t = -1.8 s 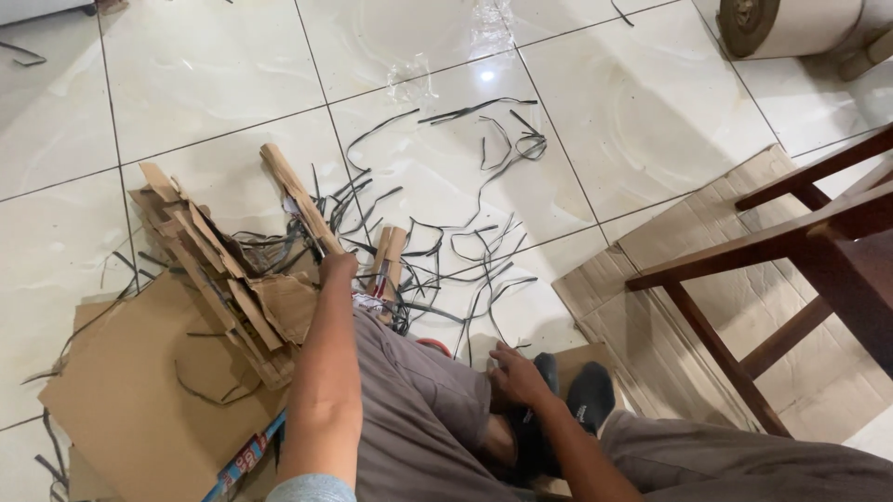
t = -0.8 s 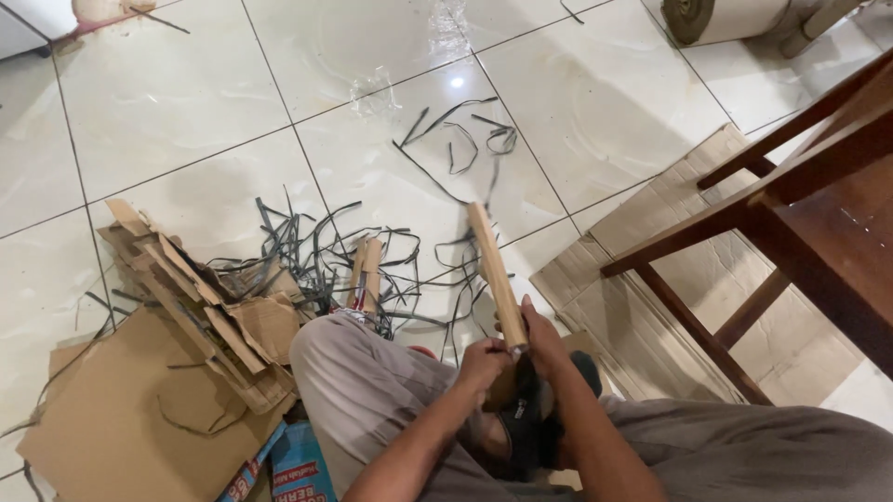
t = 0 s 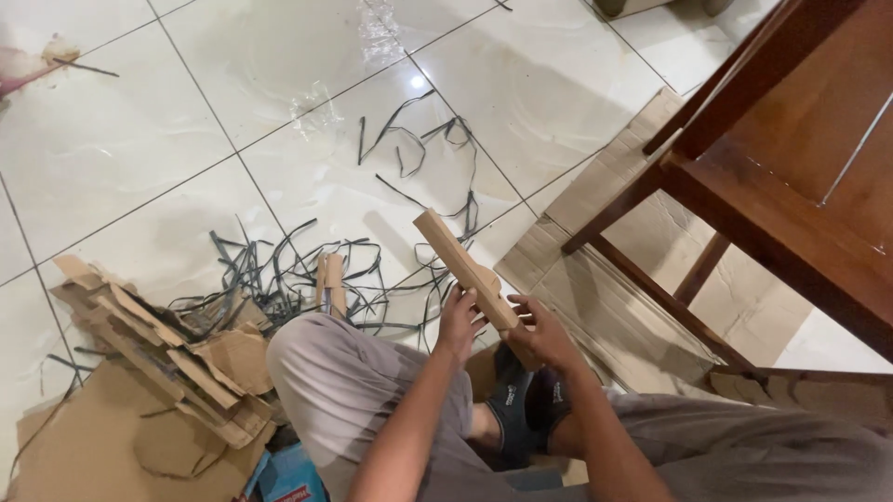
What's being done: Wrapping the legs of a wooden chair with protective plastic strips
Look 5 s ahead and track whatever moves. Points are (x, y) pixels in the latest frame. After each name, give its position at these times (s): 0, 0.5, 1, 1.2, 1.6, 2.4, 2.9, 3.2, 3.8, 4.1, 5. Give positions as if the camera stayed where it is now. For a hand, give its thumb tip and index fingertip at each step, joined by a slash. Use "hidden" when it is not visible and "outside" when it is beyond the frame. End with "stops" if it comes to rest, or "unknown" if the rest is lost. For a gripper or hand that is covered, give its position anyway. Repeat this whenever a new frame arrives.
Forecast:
folded brown cardboard strip: (469, 276) (560, 290) (621, 293) (637, 284) (640, 282) (650, 290) (654, 291) (654, 291) (651, 289) (650, 284) (643, 287)
left hand: (474, 289)/(469, 278) (553, 295)/(553, 275) (637, 318)/(605, 300) (654, 312)/(625, 304) (652, 306)/(632, 306) (658, 291)/(637, 285) (654, 290)/(638, 282) (657, 289)/(637, 283) (655, 290)/(625, 288) (645, 287)/(624, 283) (631, 278)/(614, 272)
right hand: (503, 335)/(510, 298) (569, 313)/(578, 297) (653, 319)/(662, 317) (673, 313)/(672, 311) (683, 300)/(679, 291) (689, 331)/(701, 330) (706, 329)/(698, 334) (707, 329)/(710, 324) (696, 332)/(712, 316) (690, 330)/(708, 306) (675, 323)/(700, 310)

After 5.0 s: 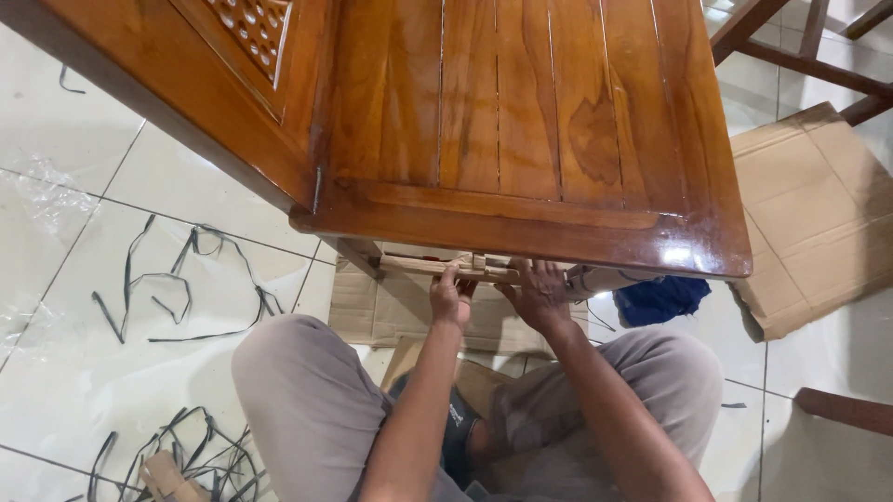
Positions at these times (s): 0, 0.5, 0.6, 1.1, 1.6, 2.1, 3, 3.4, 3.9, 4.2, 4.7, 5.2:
left hand: (455, 266)/(444, 263) (457, 263)/(444, 258) (457, 268)/(445, 263) (460, 263)/(447, 260) (459, 264)/(446, 258) (459, 262)/(445, 259) (505, 277)/(514, 263) (510, 275)/(513, 268) (508, 279)/(512, 268) stops
right hand: (503, 288)/(512, 267) (512, 288)/(522, 273) (517, 282)/(524, 273) (514, 285)/(523, 273) (506, 287)/(520, 257) (503, 281)/(511, 270) (517, 290)/(524, 270) (525, 286)/(531, 273) (519, 286)/(529, 271) (524, 289)/(529, 276) (524, 287)/(535, 274) (528, 284)/(527, 273)

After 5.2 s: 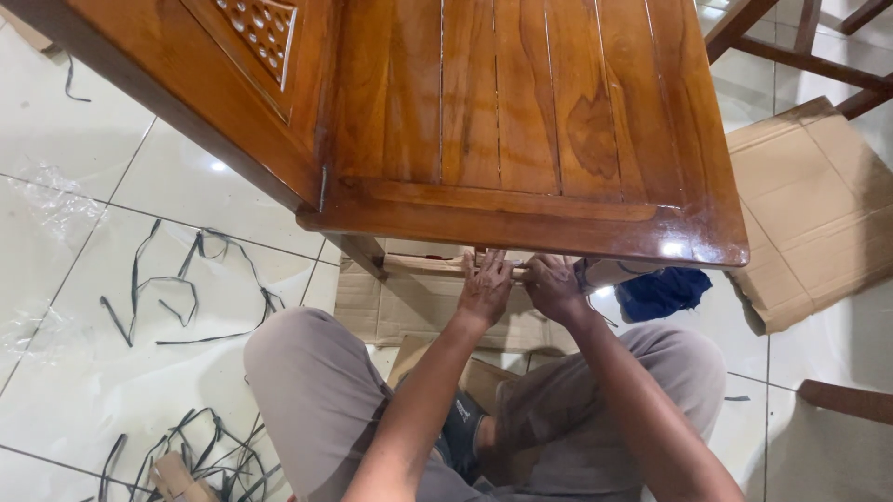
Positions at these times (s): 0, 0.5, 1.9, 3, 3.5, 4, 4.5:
left hand: (505, 285)/(506, 273) (509, 282)/(512, 272) (508, 286)/(514, 264) (512, 286)/(520, 267) (511, 285)/(519, 261) (382, 323)/(383, 320) (319, 389)/(304, 384)
right hand: (526, 284)/(524, 273) (527, 287)/(525, 268) (522, 286)/(521, 273) (486, 355)/(492, 330) (475, 357)/(480, 334) (423, 371)/(435, 368) (393, 392)/(402, 369)

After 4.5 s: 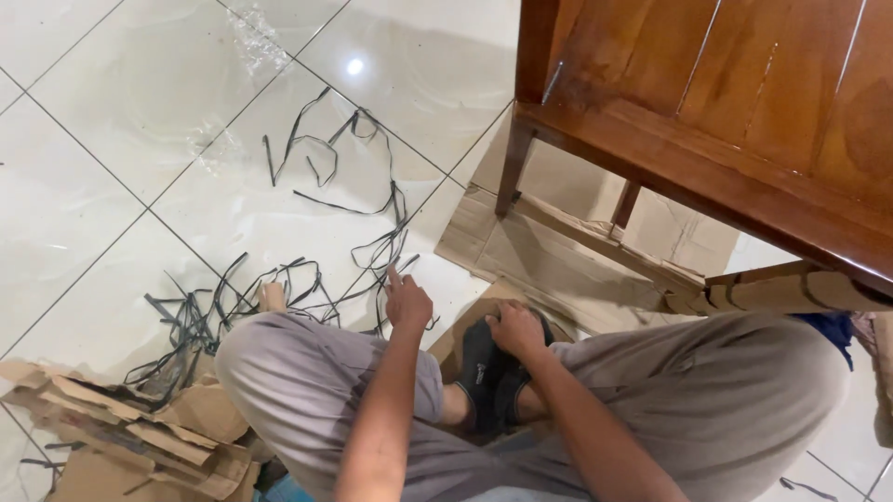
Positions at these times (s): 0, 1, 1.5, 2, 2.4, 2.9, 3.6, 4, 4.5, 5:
folded brown cardboard strip: (593, 240) (593, 240) (594, 240) (583, 248) (582, 247) (578, 248) (572, 249) (578, 248) stops
black plastic tie strip: (396, 271) (515, 262) (626, 293) (629, 312) (654, 298) (643, 302) (634, 307) (642, 301) (644, 298) (634, 300)
left hand: (421, 291)/(408, 281) (520, 268)/(521, 261) (649, 272)/(660, 270) (659, 285)/(675, 276) (658, 286)/(672, 276) (648, 288)/(663, 255) (646, 286)/(654, 276) (651, 286)/(658, 274) (657, 288)/(663, 274) (649, 286)/(659, 275)
right hand: (487, 320)/(498, 304) (527, 281)/(525, 284) (611, 304)/(600, 310) (618, 319)/(605, 328) (671, 297)/(670, 296) (684, 286)/(672, 293) (656, 298)/(656, 300) (662, 299)/(660, 291) (655, 291)/(663, 292) (651, 292)/(656, 296)

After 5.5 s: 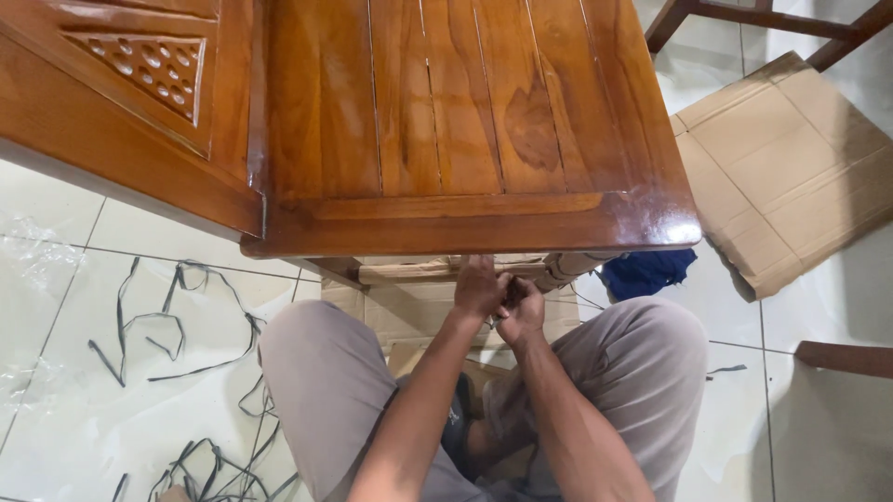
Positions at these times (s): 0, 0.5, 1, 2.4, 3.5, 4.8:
left hand: (509, 277)/(494, 257) (504, 277)/(493, 257) (513, 274)/(511, 272) (504, 271)/(509, 267) (502, 295)/(499, 291) (501, 289)/(504, 283)
right hand: (520, 279)/(513, 279) (517, 280)/(511, 279) (514, 282)/(510, 280) (515, 298)/(513, 289) (516, 292)/(522, 291) (499, 292)/(496, 279)

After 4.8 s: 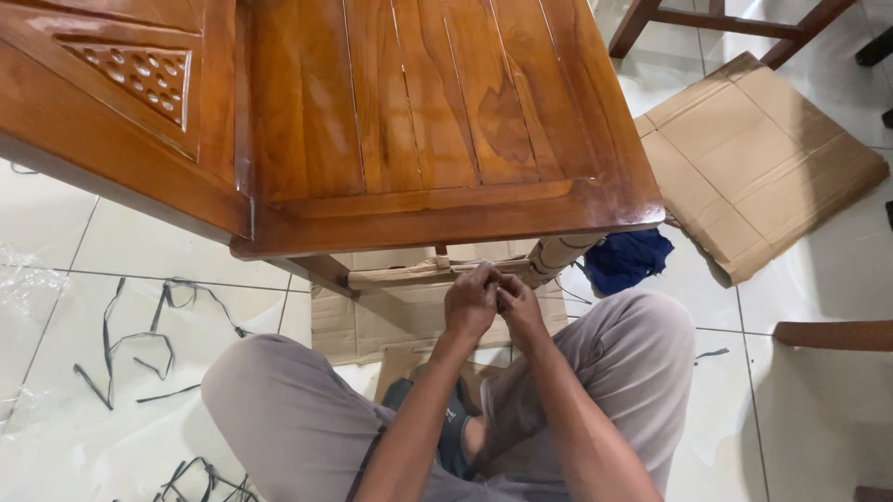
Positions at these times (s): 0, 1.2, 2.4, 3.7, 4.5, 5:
left hand: (494, 286)/(497, 280) (485, 276)/(490, 283) (486, 274)/(483, 275) (485, 251)/(478, 266) (482, 251)/(474, 252) (498, 260)/(496, 260)

